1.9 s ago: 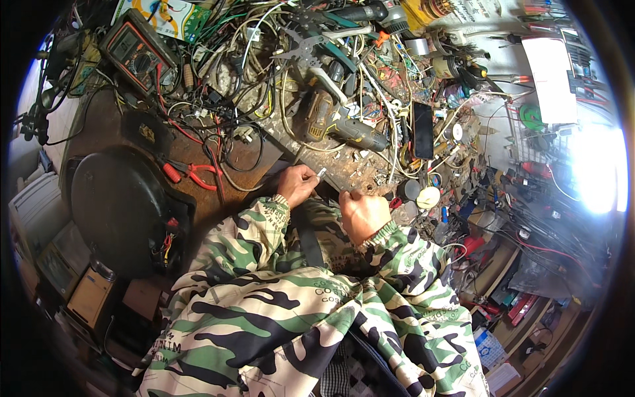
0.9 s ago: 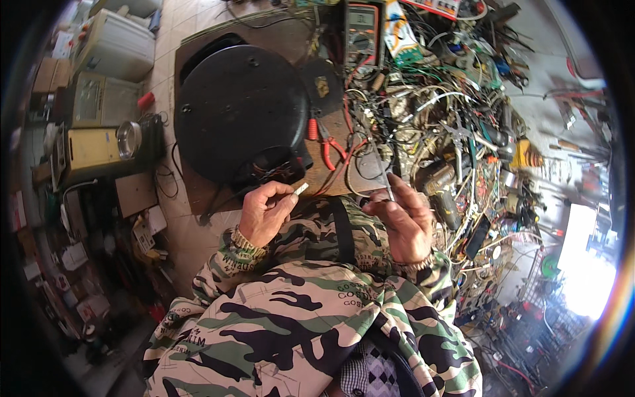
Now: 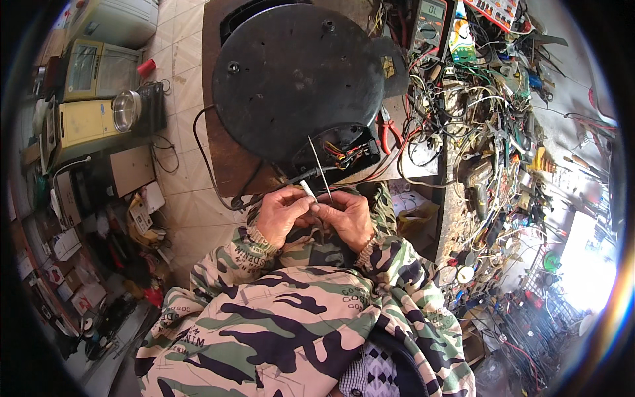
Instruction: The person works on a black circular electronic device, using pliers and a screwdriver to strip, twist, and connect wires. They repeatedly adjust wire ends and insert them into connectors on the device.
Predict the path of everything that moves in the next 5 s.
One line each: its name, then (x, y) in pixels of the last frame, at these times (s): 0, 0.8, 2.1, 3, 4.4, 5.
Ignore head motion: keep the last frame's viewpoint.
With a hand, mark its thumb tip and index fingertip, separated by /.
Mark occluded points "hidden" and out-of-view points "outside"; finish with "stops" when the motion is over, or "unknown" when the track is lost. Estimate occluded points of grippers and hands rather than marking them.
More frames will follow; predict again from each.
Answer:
small white wire connector sleeve: (308, 190) (308, 178) (302, 179) stops
long thin screwdriver: (322, 175) (325, 164) (302, 164) (283, 177) (276, 187) (275, 190)
left hand: (307, 196)/(311, 197) (305, 181)/(292, 174) (301, 177)/(289, 180) (295, 172)/(286, 182) stops
right hand: (315, 205)/(315, 202) (315, 191)/(313, 195) (312, 191)/(320, 188) (306, 195)/(310, 190) (304, 208)/(307, 187) (305, 205)/(306, 184)

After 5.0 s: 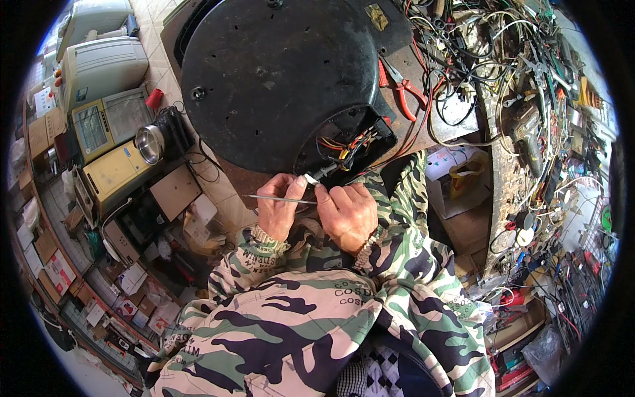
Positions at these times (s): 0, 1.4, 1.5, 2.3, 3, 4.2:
long thin screwdriver: (288, 199) (301, 166) (302, 165) (312, 161) (292, 176) (284, 206)
left hand: (302, 178)/(302, 187) (307, 175)/(306, 182) (308, 175)/(307, 181) (318, 181)/(308, 178) (297, 182)/(298, 173) (298, 174)/(298, 169)
right hand: (326, 206)/(320, 185) (319, 190)/(325, 183) (319, 190)/(324, 183) (327, 184)/(330, 180) (317, 192)/(321, 190) (316, 203)/(323, 195)

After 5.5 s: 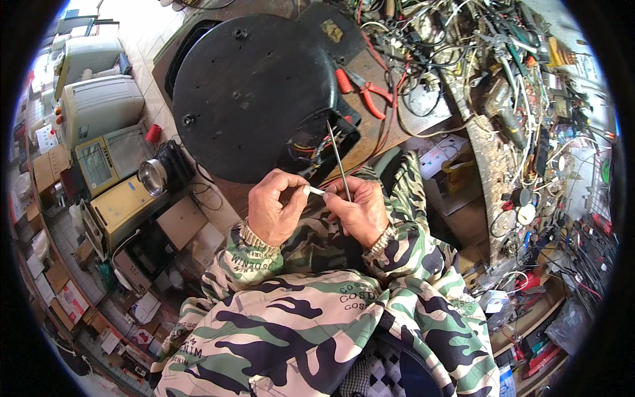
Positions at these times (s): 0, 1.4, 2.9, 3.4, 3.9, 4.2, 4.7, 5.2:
small white wire connector sleeve: (316, 191) (459, 161) (467, 165) stops
long thin screwdriver: (340, 167) (468, 144) hidden hidden hidden hidden hidden hidden
left hand: (306, 188)/(304, 186) (460, 162)/(451, 163) (466, 167)/(450, 169) (465, 167)/(449, 170) (465, 167)/(449, 170) (462, 167)/(449, 170) (459, 174)/(452, 171) (461, 168)/(448, 172)
right hand: (326, 195)/(327, 199) (472, 164)/(472, 158) (495, 214)/(496, 200) (496, 213)/(497, 199) (494, 212)/(495, 198) stops

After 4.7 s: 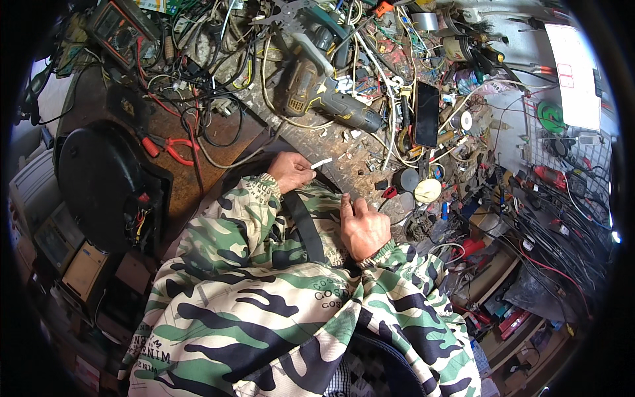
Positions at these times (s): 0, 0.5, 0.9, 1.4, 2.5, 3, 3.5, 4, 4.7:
small white wire connector sleeve: (321, 163) (324, 162) (326, 162) (326, 162) (324, 163) (324, 163) (321, 158) (306, 154) (252, 169)
left hand: (315, 174)/(310, 171) (317, 166)/(306, 173) (322, 165)/(303, 174) (321, 167)/(305, 172) (320, 169)/(304, 179) (317, 168)/(305, 177) (313, 163)/(303, 171) (303, 161)/(298, 165) (245, 174)/(253, 173)
right hand: (349, 219)/(350, 195) (348, 220)/(348, 194) (347, 218)/(346, 195) (343, 219)/(342, 196) (344, 205)/(344, 203) (340, 204)/(340, 199) (330, 201)/(336, 197) (373, 207)/(370, 188) (373, 163)/(377, 150)

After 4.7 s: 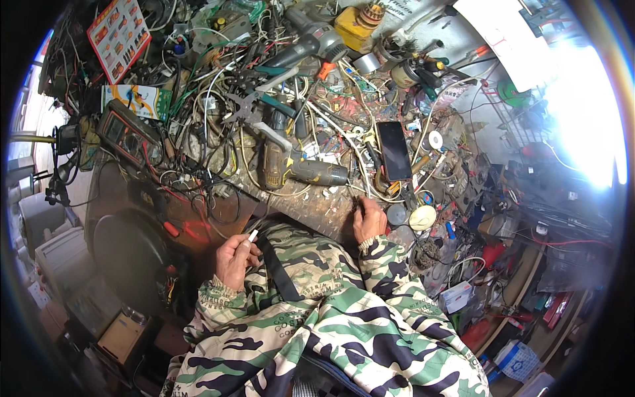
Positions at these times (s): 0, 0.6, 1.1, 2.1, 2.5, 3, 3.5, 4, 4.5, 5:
small white wire connector sleeve: (252, 236) (244, 245) (250, 241) (256, 238) (256, 242) (236, 258) (223, 272) (225, 274) (233, 265) (237, 260)
left hand: (246, 241)/(254, 239) (241, 251)/(248, 250) (246, 248)/(252, 246) (255, 246)/(257, 238) (257, 247)/(258, 238) (234, 263)/(231, 258) (218, 280)/(219, 273) (219, 281)/(229, 274) (229, 272)/(233, 265) (231, 265)/(230, 263)
right hand: (361, 208)/(361, 196) (334, 233)/(337, 229) (332, 223)/(333, 219) (265, 241)/(261, 235) (266, 241)/(262, 240) (245, 260)/(239, 255) (233, 275)/(228, 270) (225, 287)/(225, 279) (236, 278)/(234, 271) (241, 270)/(243, 263)

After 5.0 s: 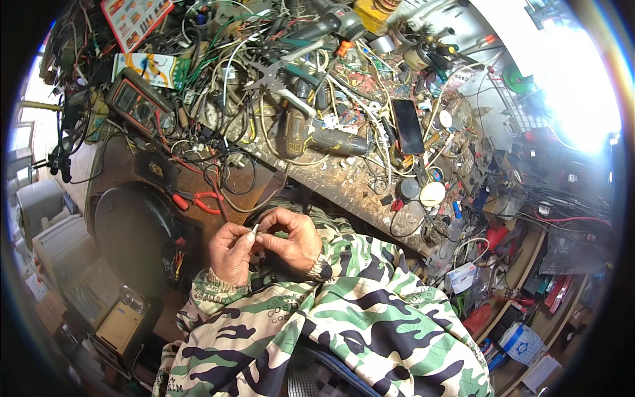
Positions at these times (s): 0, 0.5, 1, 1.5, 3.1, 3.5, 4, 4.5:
small white wire connector sleeve: (255, 229) (255, 217) (213, 251) (182, 269) (189, 220) (191, 216) (203, 216) (194, 205)
red-handled soldering iron: (179, 199) (179, 199) (179, 199) (179, 199) (246, 260) (238, 265) (236, 257) (255, 248)
left hand: (248, 235)/(247, 233) (247, 225)/(247, 222) (209, 259)/(208, 257) (180, 277)/(179, 276) (186, 230)/(185, 227) (188, 225)/(189, 222) (195, 229)/(198, 222) (189, 219)/(190, 212)
right hand: (260, 238)/(262, 231) (301, 219)/(304, 214) (284, 211)/(284, 200) (213, 218)/(212, 207) (283, 255)/(272, 241) (277, 258)/(259, 249) (276, 255)/(266, 234) (291, 242)/(284, 226)

